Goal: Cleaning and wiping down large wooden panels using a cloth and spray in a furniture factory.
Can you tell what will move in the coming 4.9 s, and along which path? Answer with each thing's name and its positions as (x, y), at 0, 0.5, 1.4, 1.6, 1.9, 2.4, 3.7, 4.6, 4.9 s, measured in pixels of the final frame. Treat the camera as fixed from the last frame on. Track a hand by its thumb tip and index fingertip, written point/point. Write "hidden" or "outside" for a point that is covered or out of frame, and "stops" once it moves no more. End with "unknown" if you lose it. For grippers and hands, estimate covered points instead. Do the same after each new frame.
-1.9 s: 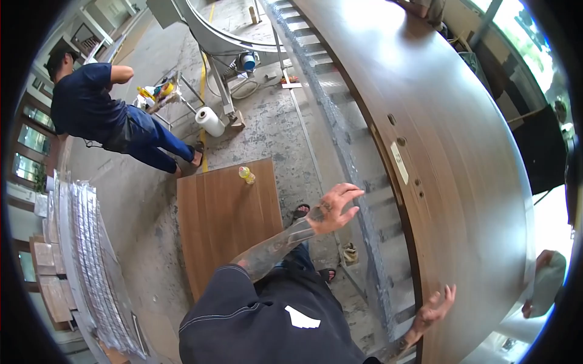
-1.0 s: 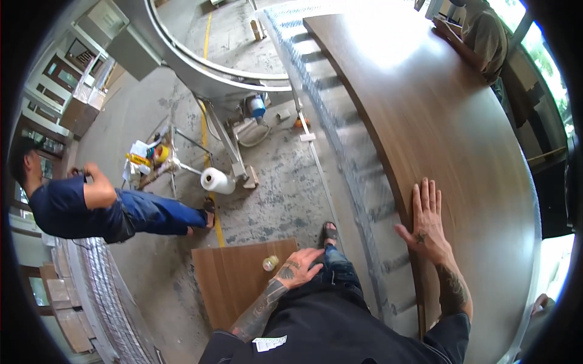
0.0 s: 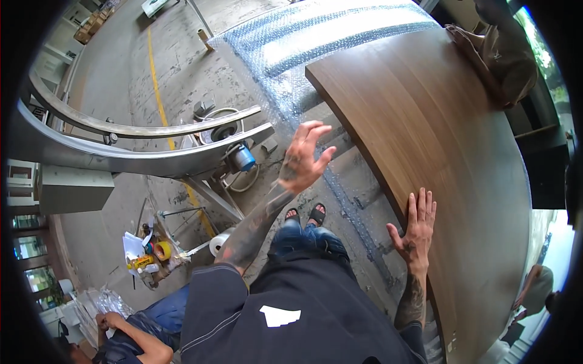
left hand: (333, 147)/(328, 128) (339, 103)/(314, 61) (317, 79)/(319, 78) (319, 81)/(320, 79) (320, 87)/(320, 79) (321, 87)/(321, 80) (306, 74)/(314, 77) (383, 165)/(396, 162) (402, 251)/(412, 243)
right hand: (391, 223)/(415, 193) (426, 211)/(448, 208) (433, 235)/(445, 237) (433, 235)/(446, 237) (435, 237)/(447, 239) (435, 237)/(449, 240) (432, 223)/(441, 219) (425, 196)/(427, 199) (390, 281)/(385, 271)

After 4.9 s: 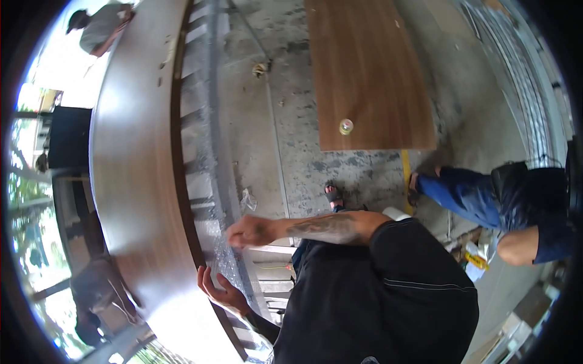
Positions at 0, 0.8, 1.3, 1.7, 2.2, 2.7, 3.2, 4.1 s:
left hand: (216, 274)/(207, 268) (218, 213)/(194, 199) (198, 207)/(182, 199) (237, 164)/(225, 143) (253, 182)/(233, 168) (232, 181)/(215, 171) (224, 179)/(213, 163) (242, 199)/(234, 188)
right hand: (230, 243)/(236, 245) (313, 203)/(320, 198) (305, 186)/(311, 186) (323, 157)/(328, 157) (315, 207)/(313, 206) (338, 132)/(337, 129) (339, 252)/(335, 257) (373, 247)/(374, 247)

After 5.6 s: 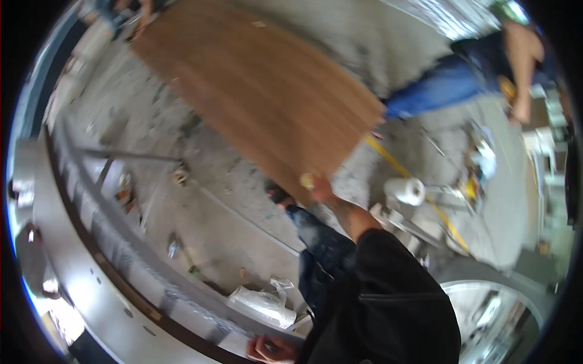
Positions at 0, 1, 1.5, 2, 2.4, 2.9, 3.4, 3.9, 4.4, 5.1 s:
small clear bottle with yellow label: (308, 181) (491, 195) hidden hidden hidden hidden (484, 161) stops
touch-up marker pen: hidden hidden hidden hidden outside outside (494, 228) (505, 173) (489, 168) (407, 194)
left hand: (266, 336)/(258, 335) (243, 311)/(226, 314) (287, 293)/(262, 300) outside outside outside (497, 232)/(493, 220) (508, 181)/(506, 164) (495, 177)/(492, 167) (245, 339)/(207, 351)
right hand: (317, 181)/(317, 173) (493, 197)/(496, 195) (380, 108)/(378, 103) (351, 132)/(343, 125) (372, 164)/(365, 155) (412, 262)/(406, 257) (498, 241)/(496, 224) (511, 176)/(504, 168) (491, 160)/(481, 167) (401, 195)/(399, 196)

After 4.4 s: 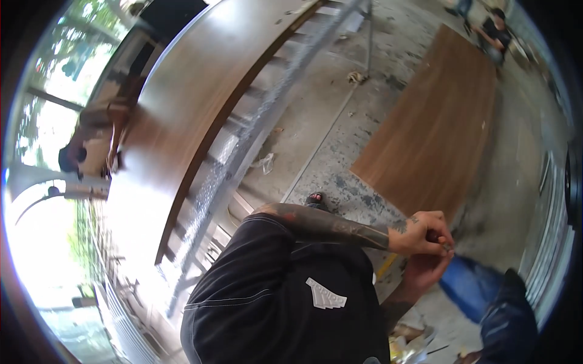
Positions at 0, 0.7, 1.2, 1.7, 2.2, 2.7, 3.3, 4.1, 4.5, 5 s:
touch-up marker pen: (446, 247) (395, 208) (365, 191) (351, 219) (362, 208) (367, 173) (359, 147) (359, 146) (358, 147) (347, 171)
left hand: (441, 254)/(450, 242) (266, 81)/(260, 52) (298, 34)/(299, 20) (292, 36)/(288, 15) (310, 19)/(298, 2) outside (313, 2)/outside (281, 42)/(272, 11) (309, 27)/(310, 1) (299, 13)/(296, 3)
right hand: (450, 257)/(444, 237) (392, 198)/(390, 199) (358, 182)/(360, 183) (348, 209)/(348, 210) (357, 196)/(360, 197) (360, 163)/(363, 164) (351, 136)/(354, 136) (352, 136)/(355, 136) (351, 135)/(355, 135) (345, 156)/(349, 155)

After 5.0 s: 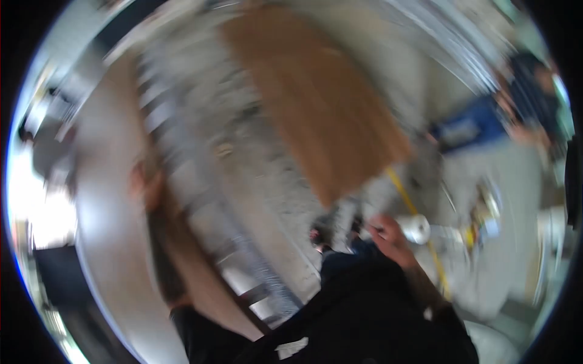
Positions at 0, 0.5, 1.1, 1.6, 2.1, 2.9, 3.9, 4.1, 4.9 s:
touch-up marker pen: (375, 229) (451, 238) hidden hidden (474, 211) hidden hidden hidden hidden
off-white wiping cloth: hidden (495, 201) (495, 201) (495, 201) (495, 201) (493, 184) (391, 171) (368, 170) (358, 161)
left hand: (156, 172)/(141, 165) (162, 169)/(152, 166) (273, 188)/(255, 178) (305, 243)/(289, 232) (317, 293)/(320, 277) (359, 252)/(350, 243) (382, 144)/(393, 150) (365, 140)/(374, 144) (323, 163)/(319, 161)
right hand: (370, 229)/(371, 225) (457, 237)/(457, 236) (484, 197)/(483, 199) (480, 203)/(481, 205) (492, 215)/(491, 216) (497, 195)/(495, 190) (435, 155)/(437, 140) (388, 174)/(383, 169) (371, 154)/(382, 157)

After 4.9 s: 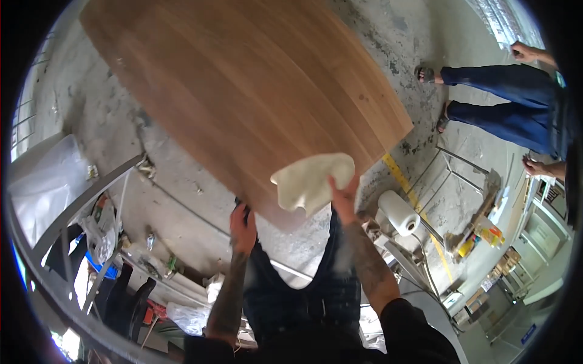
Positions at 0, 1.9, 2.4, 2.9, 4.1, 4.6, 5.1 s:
off-white wiping cloth: (310, 180) (395, 115) (266, 209) (246, 181) (280, 51) (181, 126) (145, 141)
left hand: (254, 211)/(248, 203) (256, 240)/(251, 229) (241, 249)/(236, 241) (246, 235)/(239, 225) (157, 166)/(161, 160) (135, 210)/(139, 205) (166, 229)/(158, 211)
right hand: (330, 175)/(350, 166) (401, 117)/(413, 112) (275, 204)/(264, 200) (239, 182)/(230, 180) (276, 61)/(285, 44) (186, 131)/(181, 116) (140, 143)/(140, 130)

